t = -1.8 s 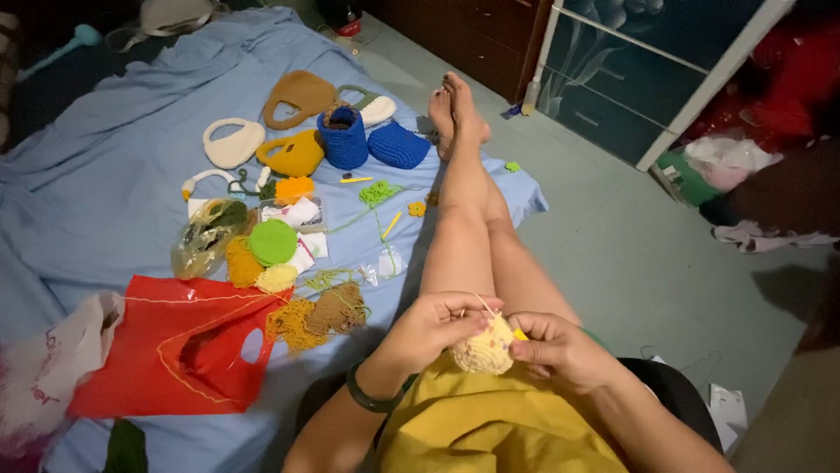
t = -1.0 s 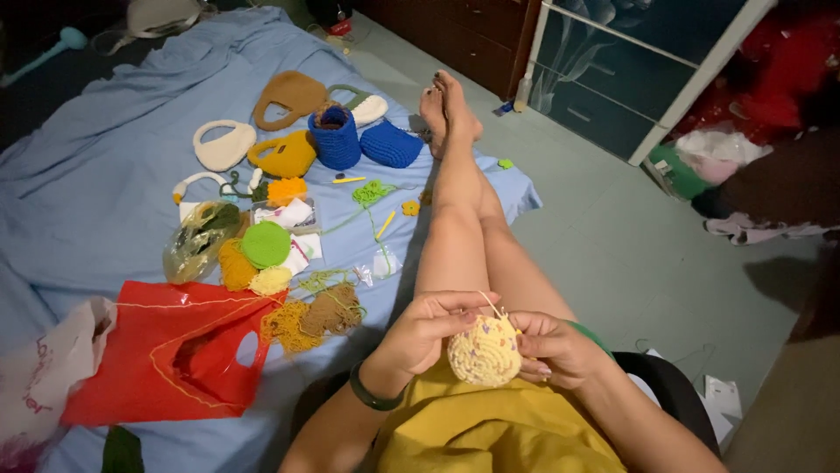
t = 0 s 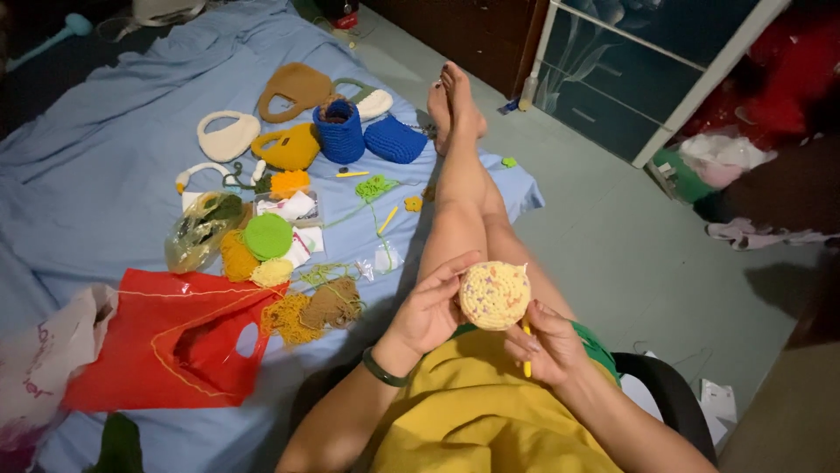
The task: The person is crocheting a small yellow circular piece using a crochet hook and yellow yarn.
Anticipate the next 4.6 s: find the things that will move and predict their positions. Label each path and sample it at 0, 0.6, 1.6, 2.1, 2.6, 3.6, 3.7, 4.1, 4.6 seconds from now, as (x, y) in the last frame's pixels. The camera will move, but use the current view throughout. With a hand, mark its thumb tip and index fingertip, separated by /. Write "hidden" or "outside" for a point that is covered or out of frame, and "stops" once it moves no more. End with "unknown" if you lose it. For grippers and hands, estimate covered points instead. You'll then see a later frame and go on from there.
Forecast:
pale yellow round crochet piece: (495, 294) (503, 298) (504, 310) (498, 332) (507, 307) (513, 285) (509, 283) (505, 287) (510, 307)
yellow-handled crochet hook: (526, 342) (534, 347) (530, 363) (532, 356) (534, 349) (536, 301) (532, 298) (529, 291) (546, 321)
left hand: (459, 279)/(474, 255) (471, 302)/(482, 257) (473, 285)/(490, 266) (471, 296)/(484, 265) (469, 285)/(472, 272) (450, 432)/(454, 390) (458, 418)/(463, 376) (484, 374)/(487, 348) (475, 347)/(492, 295)
right hand: (528, 303)/(501, 287) (536, 312)/(510, 291) (536, 330)/(504, 300) (534, 357)/(535, 361) (533, 309)/(505, 305) (551, 278)/(516, 273) (548, 280)/(512, 275) (516, 304)/(511, 304) (512, 346)/(527, 338)

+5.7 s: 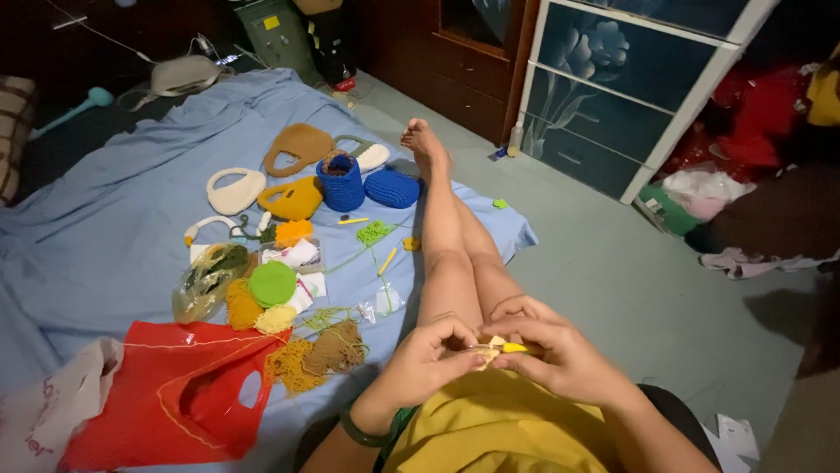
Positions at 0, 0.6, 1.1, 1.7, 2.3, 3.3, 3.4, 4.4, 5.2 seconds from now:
pale yellow round crochet piece: (490, 352) (482, 366) (474, 345) (473, 361) (457, 354) (466, 330) (465, 330) (463, 353) (463, 371)
yellow-handled crochet hook: (512, 348) (525, 352) (510, 344) (505, 352) (490, 350) (486, 337) (485, 337) (493, 349) (502, 354)
left hand: (482, 353)/(473, 353) (442, 333)/(463, 337) (480, 350)/(479, 313) (476, 357)/(479, 308) (465, 355)/(477, 319) (469, 337)/(456, 302) (468, 338)/(455, 300) (467, 349)/(477, 334) (470, 363)/(482, 326)
right hand: (498, 362)/(481, 333) (509, 366)/(501, 366) (502, 351)/(490, 339) (508, 358)/(484, 341) (525, 360)/(487, 348) (493, 348)/(481, 331) (497, 347)/(479, 329) (503, 354)/(475, 341) (509, 360)/(495, 350)

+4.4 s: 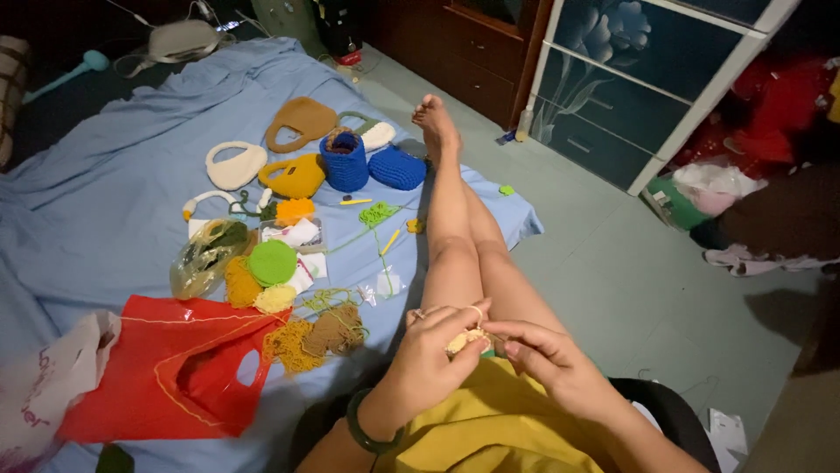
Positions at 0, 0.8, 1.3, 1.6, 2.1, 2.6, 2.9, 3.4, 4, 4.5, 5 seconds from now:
pale yellow round crochet piece: (469, 342) (469, 360) (464, 374) (476, 368) (478, 348) (470, 353) (467, 319) (478, 322) (468, 336) (463, 307) (471, 339)
yellow-handled crochet hook: (500, 339) (510, 345) (509, 356) (514, 354) (509, 344) (504, 348) (498, 333) (497, 329) (499, 334) (497, 327) (499, 335)
left hand: (474, 338)/(485, 323) (475, 352)/(490, 315) (468, 366)/(499, 342) (482, 364)/(492, 347) (482, 349)/(493, 338) (475, 347)/(486, 338) (471, 333)/(492, 316) (482, 328)/(485, 319) (470, 332)/(478, 327) (474, 331)/(488, 304) (480, 336)/(481, 299)
right hand: (510, 344)/(482, 330) (517, 351)/(503, 341) (536, 360)/(515, 357) (521, 359)/(500, 347) (527, 351)/(499, 340) (541, 359)/(497, 346) (533, 353)/(496, 334) (508, 338)/(493, 323) (522, 343)/(487, 329) (513, 339)/(487, 323) (506, 344)/(493, 332)

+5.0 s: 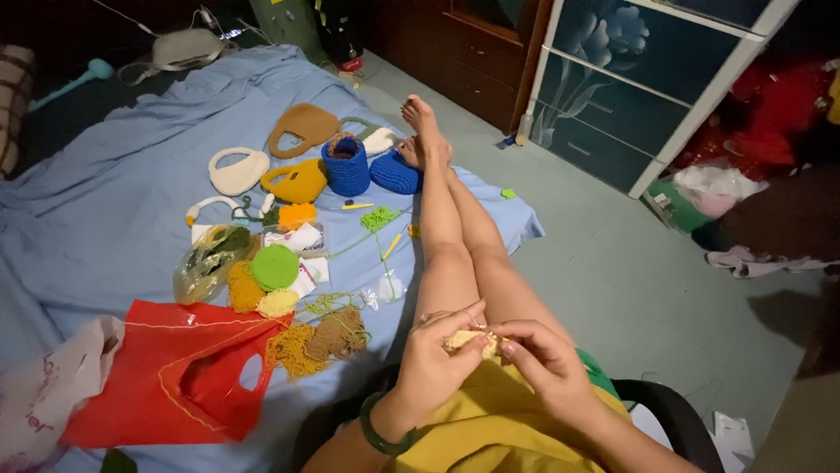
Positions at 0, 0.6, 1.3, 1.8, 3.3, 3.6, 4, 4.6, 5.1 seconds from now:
pale yellow round crochet piece: (472, 342) (470, 351) (473, 365) (473, 366) (476, 347) (462, 315) (484, 320) (467, 334) (477, 351)
yellow-handled crochet hook: (500, 338) (501, 340) (509, 352) (511, 354) (502, 345) (497, 331) (500, 332) (494, 333) (502, 342)
left hand: (481, 339)/(482, 301) (469, 349)/(486, 316) (469, 355)/(493, 338) (474, 356)/(497, 333) (477, 346)/(497, 332) (474, 337)/(493, 311) (478, 329)/(483, 298) (472, 332)/(476, 301) (474, 344)/(490, 314)
right hand: (507, 347)/(494, 335) (529, 349)/(502, 343) (526, 357)/(507, 349) (526, 357)/(510, 357) (543, 363)/(500, 343) (526, 356)/(494, 333) (507, 338)/(496, 328) (538, 354)/(493, 327) (524, 353)/(489, 330)

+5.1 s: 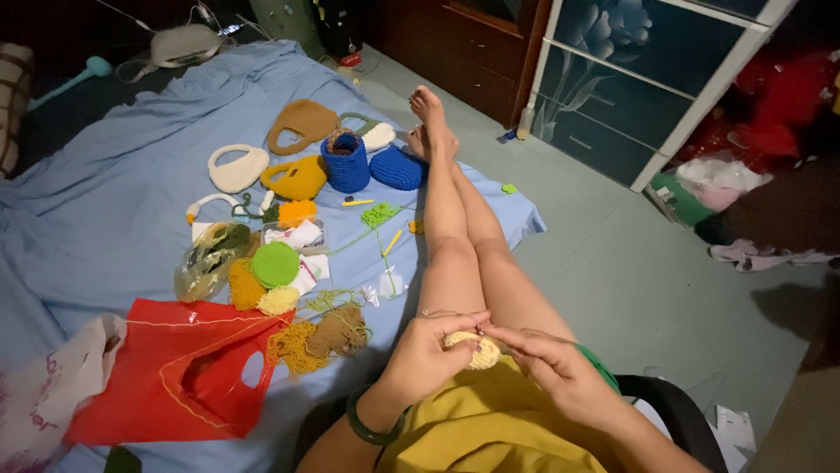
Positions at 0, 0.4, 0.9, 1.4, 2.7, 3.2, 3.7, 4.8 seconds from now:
pale yellow round crochet piece: (475, 349) (471, 313) (480, 359) (479, 383) (488, 360) (490, 356) (484, 355) (479, 347)
yellow-handled crochet hook: (500, 340) (512, 334) (521, 354) (516, 365) (512, 351) (514, 345) (509, 352) (505, 330)
left hand: (472, 343)/(488, 313) (491, 331)/(500, 305) (487, 354)/(496, 312) (477, 377)/(514, 346) (500, 365)/(510, 335) (491, 350)/(502, 347) (484, 350)/(501, 336) (486, 334)/(490, 329)
right hand: (523, 351)/(487, 328) (517, 342)/(496, 328) (522, 354)/(507, 346) (546, 366)/(522, 363) (532, 358)/(500, 342) (543, 356)/(509, 345) (557, 364)/(510, 352) (540, 348)/(505, 327)

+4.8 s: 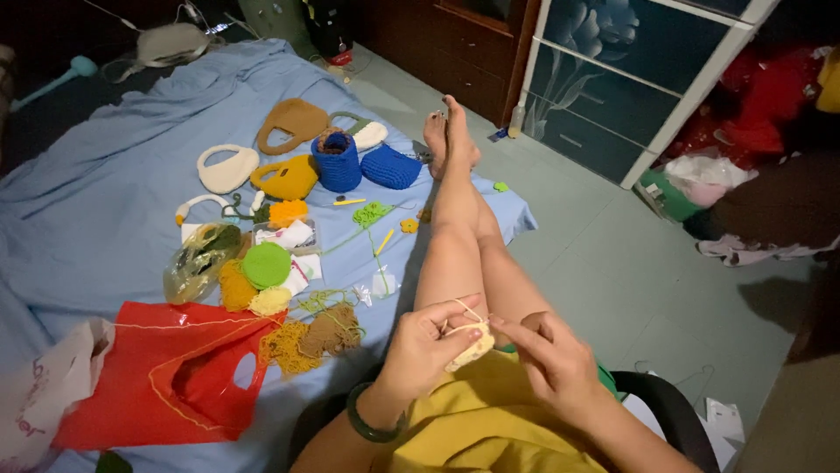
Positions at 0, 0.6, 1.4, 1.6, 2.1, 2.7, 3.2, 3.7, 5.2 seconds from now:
pale yellow round crochet piece: (471, 344) (474, 355) (475, 358) (472, 364) (468, 380) (475, 377) (482, 369) (472, 352) (473, 332)
yellow-handled crochet hook: (496, 327) (497, 341) (507, 344) (514, 345) (507, 355) (512, 354) (507, 351) (496, 348) (499, 333)
left hand: (478, 332)/(482, 327) (475, 343)/(491, 328) (485, 346)/(486, 298) (484, 356)/(482, 321) (480, 371)/(506, 330) (486, 370)/(505, 329) (491, 365)/(501, 332) (477, 348)/(481, 348) (481, 330)/(476, 304)
right hand: (531, 345)/(496, 325) (524, 353)/(488, 332) (513, 348)/(497, 339) (525, 350)/(502, 343) (535, 358)/(509, 353) (529, 359)/(511, 354) (522, 358)/(492, 346) (542, 362)/(494, 347) (504, 341)/(493, 323)

